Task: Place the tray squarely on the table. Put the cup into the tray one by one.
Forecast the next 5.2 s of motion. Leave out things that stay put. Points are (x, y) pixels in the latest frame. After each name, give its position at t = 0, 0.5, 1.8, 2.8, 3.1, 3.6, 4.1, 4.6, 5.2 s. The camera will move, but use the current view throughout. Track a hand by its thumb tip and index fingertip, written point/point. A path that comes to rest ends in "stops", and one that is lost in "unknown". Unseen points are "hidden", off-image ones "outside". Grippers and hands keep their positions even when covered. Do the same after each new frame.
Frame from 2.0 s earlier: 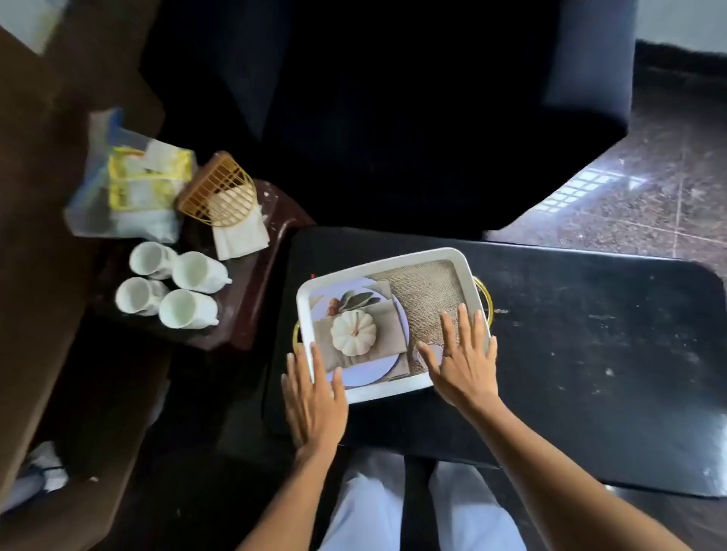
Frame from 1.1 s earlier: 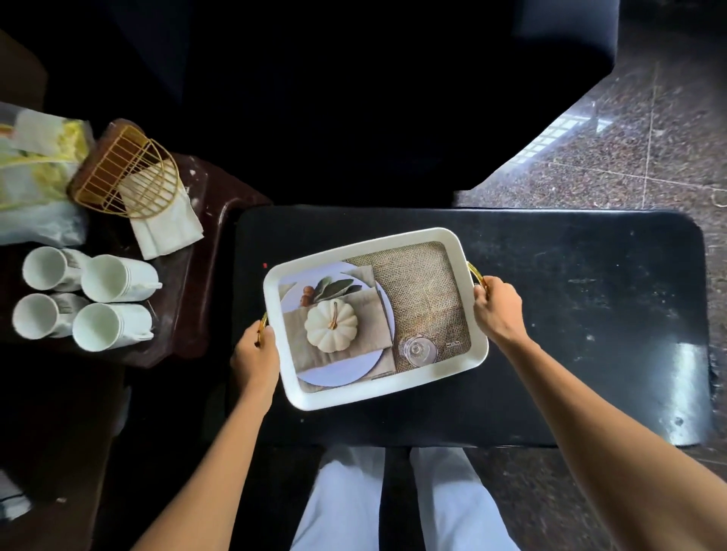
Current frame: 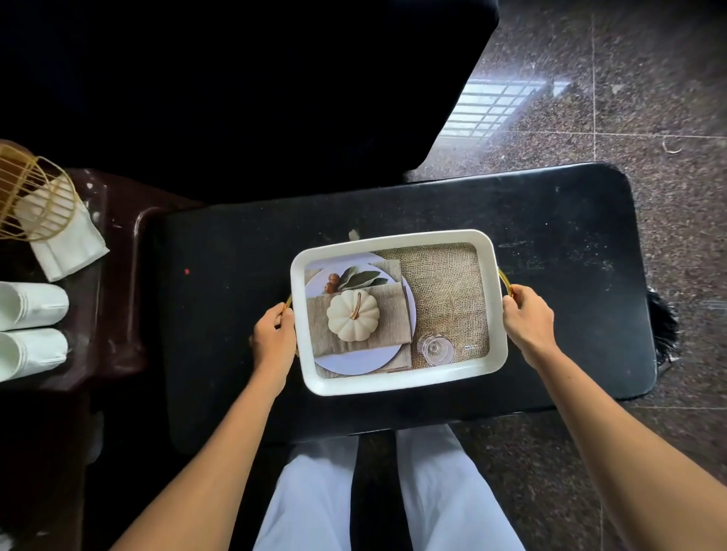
white tray with gold handles: (399, 312) (402, 310) (415, 303) stops
plain white mug: (27, 353) (27, 353) (27, 353) (79, 385) (202, 390) (334, 358) (331, 362) stops
left hand: (286, 311)/(280, 301) (286, 309)/(274, 296) outside (14, 406)/(34, 384) (144, 404)/(173, 385) (304, 367)/(315, 361) (304, 367)/(312, 358) (291, 372)/(302, 361) outside/(4, 358)
right hand: (511, 298)/(505, 295) (505, 300)/(514, 289) (31, 397)/(39, 383) (99, 396)/(103, 399) (229, 401)/(229, 401) (362, 362)/(360, 355) (357, 365)/(355, 359) (352, 373)/(354, 355) (105, 345)/(101, 335)

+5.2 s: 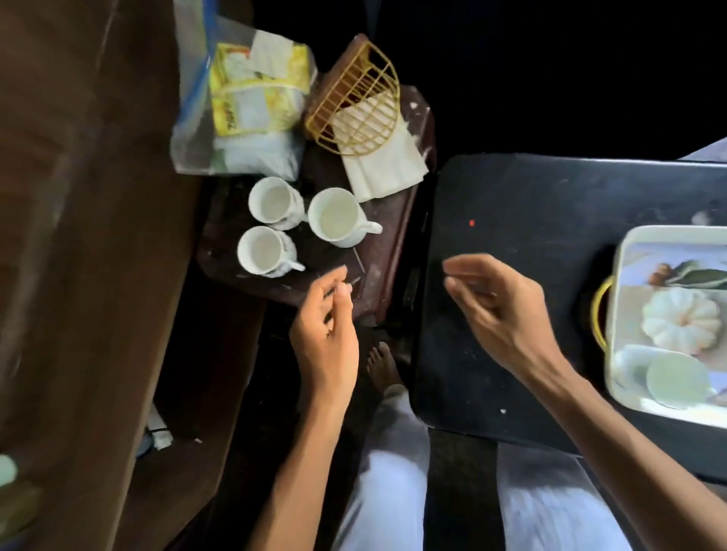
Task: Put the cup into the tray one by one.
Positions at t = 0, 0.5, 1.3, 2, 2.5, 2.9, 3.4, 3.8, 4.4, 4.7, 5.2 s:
plain white mug: (338, 217) (339, 216) (532, 285) (700, 316) (674, 319) (665, 321) stops
small embossed white teacup: (266, 251) (266, 251) (266, 251) (266, 251) (266, 251) (266, 251) (266, 251) (266, 251) (274, 251) (284, 261) (505, 306)
left hand: (337, 287)/(346, 271) (315, 239)/(310, 216) (502, 265)/(515, 259) (715, 289)/(715, 305) (688, 292)/(681, 311) (671, 298)/(665, 312) (536, 296)/(550, 286) (306, 266)/(319, 250) (226, 255)/(243, 241) (231, 266)/(255, 257) (456, 316)/(481, 305)
right hand: (451, 284)/(447, 271) (369, 235)/(370, 219) (573, 303)/(570, 296) outside (711, 333)/(711, 320) (708, 335)/(705, 323) (682, 310)/(685, 286) (438, 279)/(438, 265) (295, 275)/(302, 260) (307, 275)/(312, 267) (544, 317)/(542, 311)

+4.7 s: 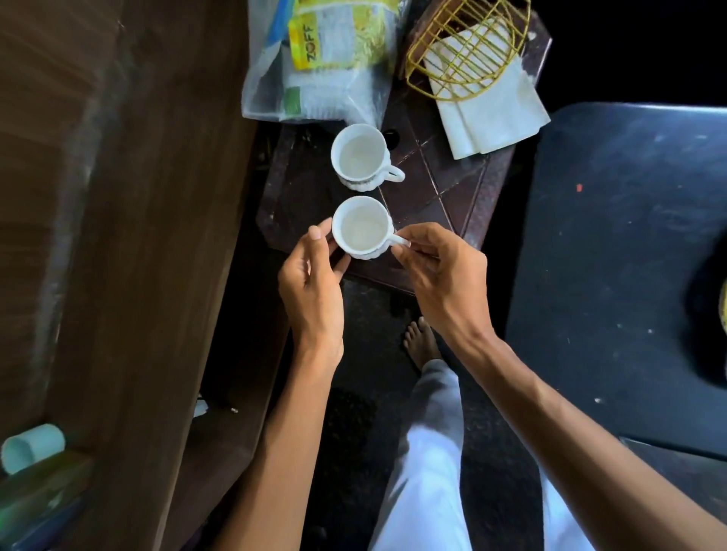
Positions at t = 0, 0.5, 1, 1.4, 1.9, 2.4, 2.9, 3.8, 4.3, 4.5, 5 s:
small embossed white teacup: (363, 227) (625, 283) outside outside outside outside outside stops
small embossed white teacup: (361, 157) (361, 157) (361, 157) (361, 157) (361, 157) (361, 157) (361, 157) (357, 157) (432, 192) (521, 230) outside
left hand: (312, 232)/(333, 222) (604, 298)/(635, 286) outside outside outside outside (640, 300)/(664, 285) (319, 162)/(327, 149) (390, 196)/(410, 189) (474, 216)/(496, 207) outside
right hand: (397, 245)/(401, 235) (711, 303)/(708, 295) outside outside outside outside outside (385, 182)/(389, 166) (464, 205)/(469, 200) (561, 241)/(566, 234) outside

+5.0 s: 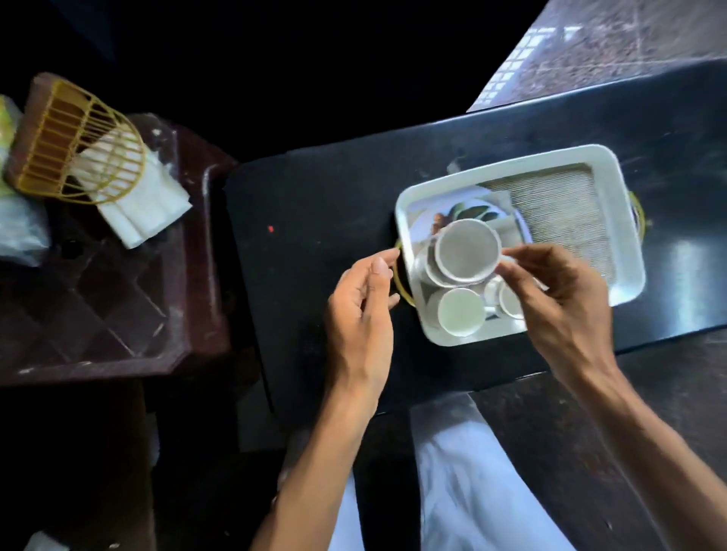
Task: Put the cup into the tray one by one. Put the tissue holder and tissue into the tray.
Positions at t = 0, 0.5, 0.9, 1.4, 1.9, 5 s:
small embossed white teacup: (466, 251) (526, 234) (508, 246) stops
gold wire and wood tissue holder: (75, 141) (75, 141) (75, 141) (75, 141) (75, 141) (603, 238)
left hand: (376, 261)/(401, 251) (429, 275)/(449, 264) (413, 274)/(433, 265) (380, 280)/(399, 270) (252, 295)/(265, 277) unknown
right hand: (497, 260)/(502, 256) (551, 243)/(554, 235) (533, 251)/(534, 244) (526, 257)/(524, 249) (439, 249)/(434, 222) (682, 209)/(616, 220)

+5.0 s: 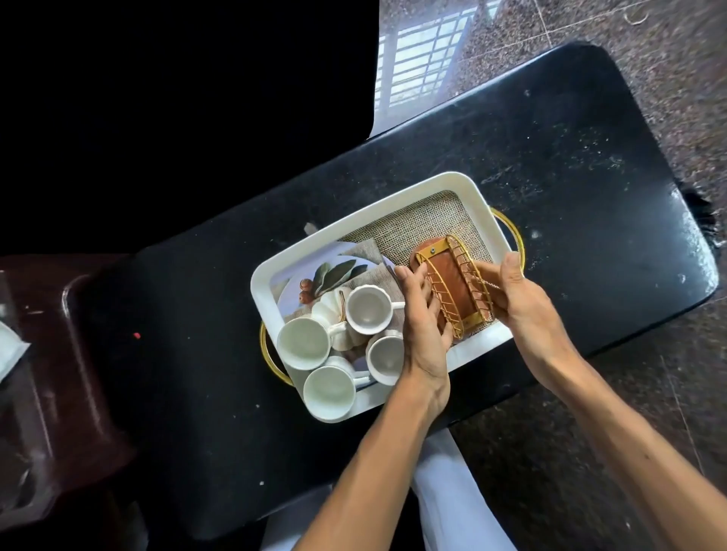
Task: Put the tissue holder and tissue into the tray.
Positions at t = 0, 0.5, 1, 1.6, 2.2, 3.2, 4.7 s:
folded white tissues: (9, 350) (9, 350) (9, 350) outside (26, 354) (368, 294) (462, 286)
right hand: (513, 249)/(463, 264) (523, 240)/(473, 247) (96, 361)/(114, 357) outside (4, 375)/(6, 343) (408, 334)/(404, 323) (300, 365)/(315, 320)

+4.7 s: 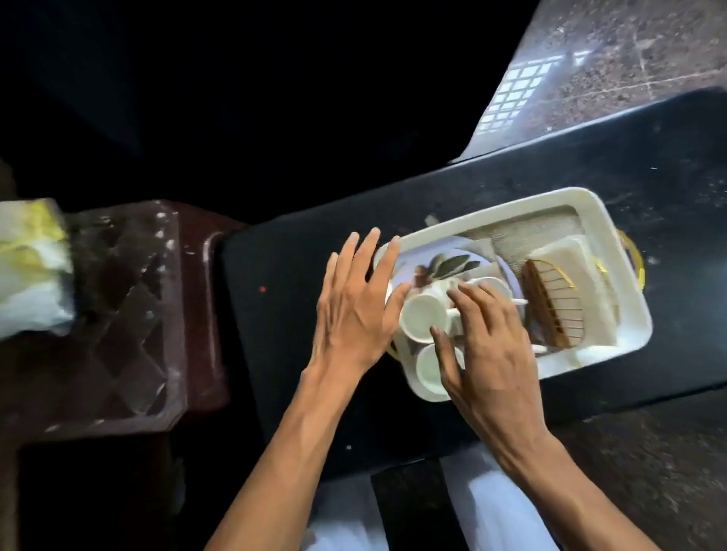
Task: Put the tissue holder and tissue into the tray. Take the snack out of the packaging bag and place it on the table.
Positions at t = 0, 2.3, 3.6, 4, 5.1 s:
clear zip bag of snacks: (32, 267) outside outside outside outside

